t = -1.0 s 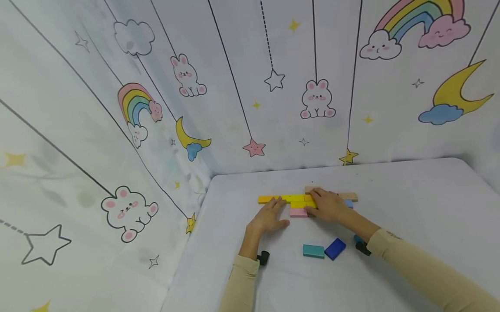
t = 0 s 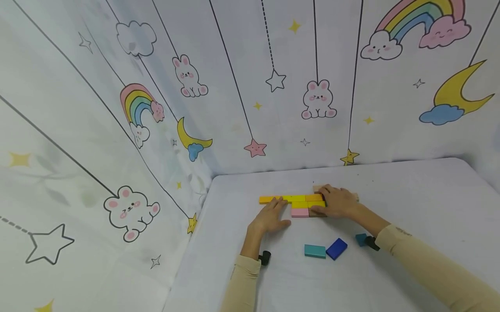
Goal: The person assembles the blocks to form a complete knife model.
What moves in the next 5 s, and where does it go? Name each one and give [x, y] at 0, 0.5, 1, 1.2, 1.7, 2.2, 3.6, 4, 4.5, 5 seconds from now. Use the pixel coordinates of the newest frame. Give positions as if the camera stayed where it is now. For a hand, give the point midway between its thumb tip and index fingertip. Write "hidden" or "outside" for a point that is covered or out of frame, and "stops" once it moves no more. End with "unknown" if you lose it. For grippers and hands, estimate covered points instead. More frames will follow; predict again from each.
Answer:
light wooden rectangular block: [320, 188] [324, 188] [331, 187] [334, 186] [343, 187] [352, 186] [370, 192] [373, 198] [372, 204] [367, 211]
right hand: [317, 200] [320, 201] [328, 200] [331, 200] [340, 199] [349, 198] [366, 208] [368, 214] [367, 222] [363, 229]

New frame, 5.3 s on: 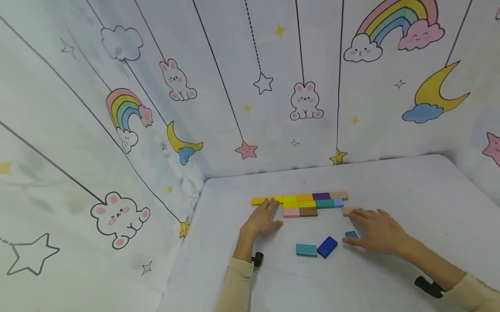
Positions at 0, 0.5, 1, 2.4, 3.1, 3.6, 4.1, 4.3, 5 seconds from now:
light wooden rectangular block: [352, 211] [343, 212] [337, 212] [326, 210] stops
right hand: [349, 229] [341, 229] [334, 230] [326, 227] [325, 226] [324, 226] [314, 237] [310, 247] [306, 275]

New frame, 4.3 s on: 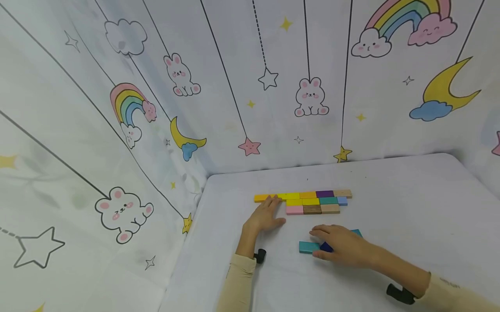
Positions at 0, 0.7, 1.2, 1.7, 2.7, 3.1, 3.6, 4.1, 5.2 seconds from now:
teal rectangular block: [309, 247] [307, 248] [304, 243] [303, 237] [298, 225] [296, 222] [295, 218] stops
right hand: [314, 245] [310, 273] [305, 268] [302, 260] [297, 247] [295, 241] [294, 238] [295, 236] [308, 240]

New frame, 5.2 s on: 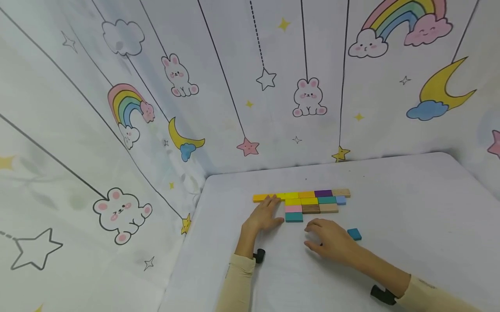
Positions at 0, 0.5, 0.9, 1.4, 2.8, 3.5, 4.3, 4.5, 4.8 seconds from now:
dark blue rectangular block: [331, 242] [331, 242] [328, 244] [325, 240] [317, 223] [312, 218] stops
right hand: [307, 240] [322, 251] [333, 256] [332, 257] [320, 241] [315, 236] [313, 233] stops

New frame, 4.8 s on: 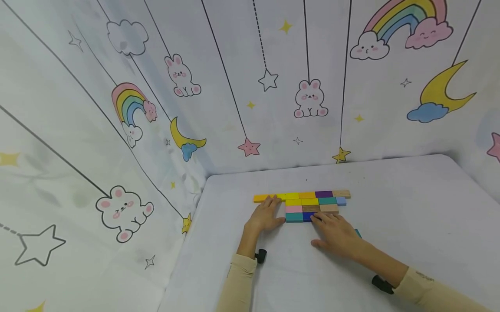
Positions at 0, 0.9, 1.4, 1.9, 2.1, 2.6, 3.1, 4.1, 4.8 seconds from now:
small teal square block: [358, 233] [355, 234] [354, 235] [350, 233] [348, 231] [345, 227] [341, 224] [330, 219] [327, 217]
right hand: [314, 233] [343, 244] [356, 252] [354, 253] [353, 252] [348, 246] [343, 242] [333, 237] [329, 234]

